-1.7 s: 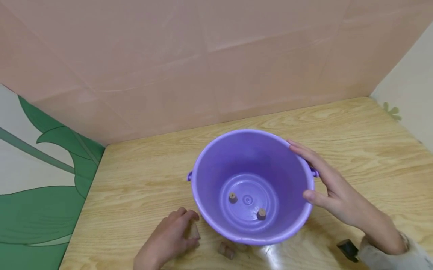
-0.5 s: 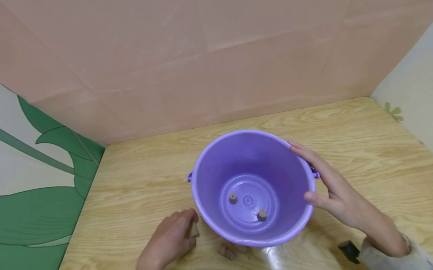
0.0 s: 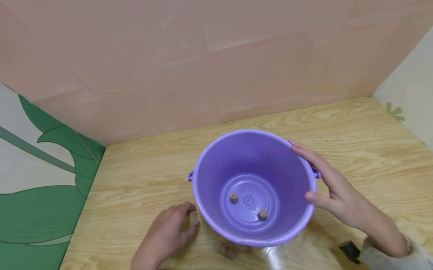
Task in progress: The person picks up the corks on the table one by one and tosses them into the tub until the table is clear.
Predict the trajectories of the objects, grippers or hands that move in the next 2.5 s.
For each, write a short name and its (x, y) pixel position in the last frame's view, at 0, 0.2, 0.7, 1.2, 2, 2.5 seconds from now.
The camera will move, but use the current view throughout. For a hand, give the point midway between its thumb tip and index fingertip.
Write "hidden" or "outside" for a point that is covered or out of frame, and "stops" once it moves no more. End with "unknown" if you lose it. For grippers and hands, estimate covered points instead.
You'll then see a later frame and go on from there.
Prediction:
tan cork: (193, 218) (187, 213) (176, 199) (174, 194) (184, 184) (199, 184)
left hand: (204, 219) (199, 213) (187, 197) (185, 191) (195, 184) (210, 183)

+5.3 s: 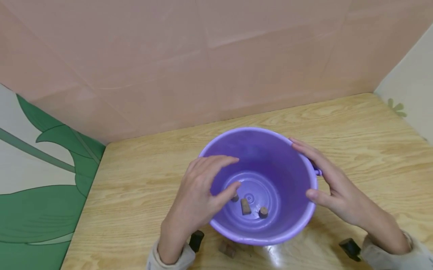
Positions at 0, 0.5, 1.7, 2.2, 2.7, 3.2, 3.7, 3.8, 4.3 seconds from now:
left hand: (247, 173) (246, 173) (212, 182) (199, 185) (192, 196) (188, 210) (188, 217) (189, 219) (194, 233)

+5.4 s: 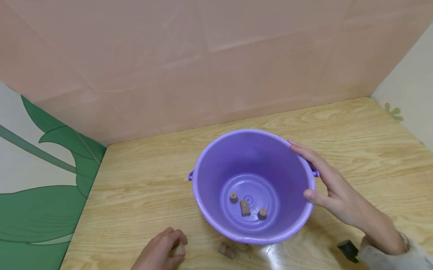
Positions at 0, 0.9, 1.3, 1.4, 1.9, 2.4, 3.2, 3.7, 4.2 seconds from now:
tan cork: (178, 250) (170, 221) (170, 211) (170, 208) (175, 202) (191, 194) (217, 184) (224, 177) (222, 176)
left hand: (194, 252) (185, 221) (184, 209) (184, 205) (189, 198) (205, 192) (230, 185) (236, 178) (235, 177)

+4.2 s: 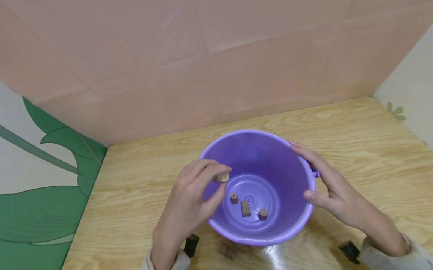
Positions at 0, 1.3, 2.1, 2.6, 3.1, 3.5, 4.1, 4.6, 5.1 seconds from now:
left hand: (235, 178) (234, 179) (229, 183) (216, 188) (207, 194) (202, 202) (208, 212) (220, 221) (239, 239)

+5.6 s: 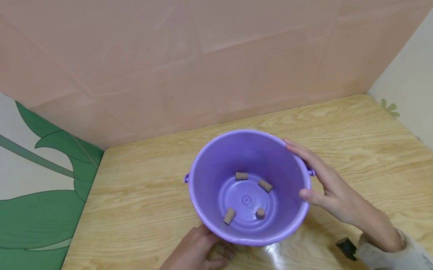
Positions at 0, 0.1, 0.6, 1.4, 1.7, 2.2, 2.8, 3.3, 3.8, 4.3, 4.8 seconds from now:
brown cork: (225, 251) (225, 251) (225, 251) (212, 248) (203, 238) (187, 226) (170, 220) (172, 213) (202, 201) (215, 187) (218, 184)
left hand: (240, 255) (240, 254) (241, 251) (231, 242) (219, 236) (204, 227) (187, 216) (190, 208) (220, 197) (231, 187) (233, 184)

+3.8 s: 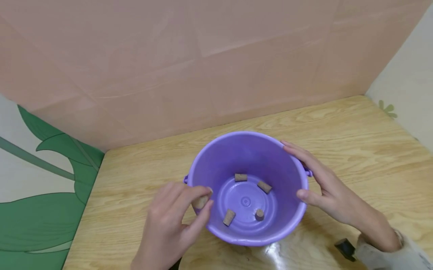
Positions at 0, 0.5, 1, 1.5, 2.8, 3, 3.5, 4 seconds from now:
brown cork: (200, 201) (213, 188) (216, 184) (219, 184) (254, 180) stops
left hand: (218, 197) (229, 187) (232, 185) (234, 186) (233, 186) (232, 186) (229, 187) (216, 190)

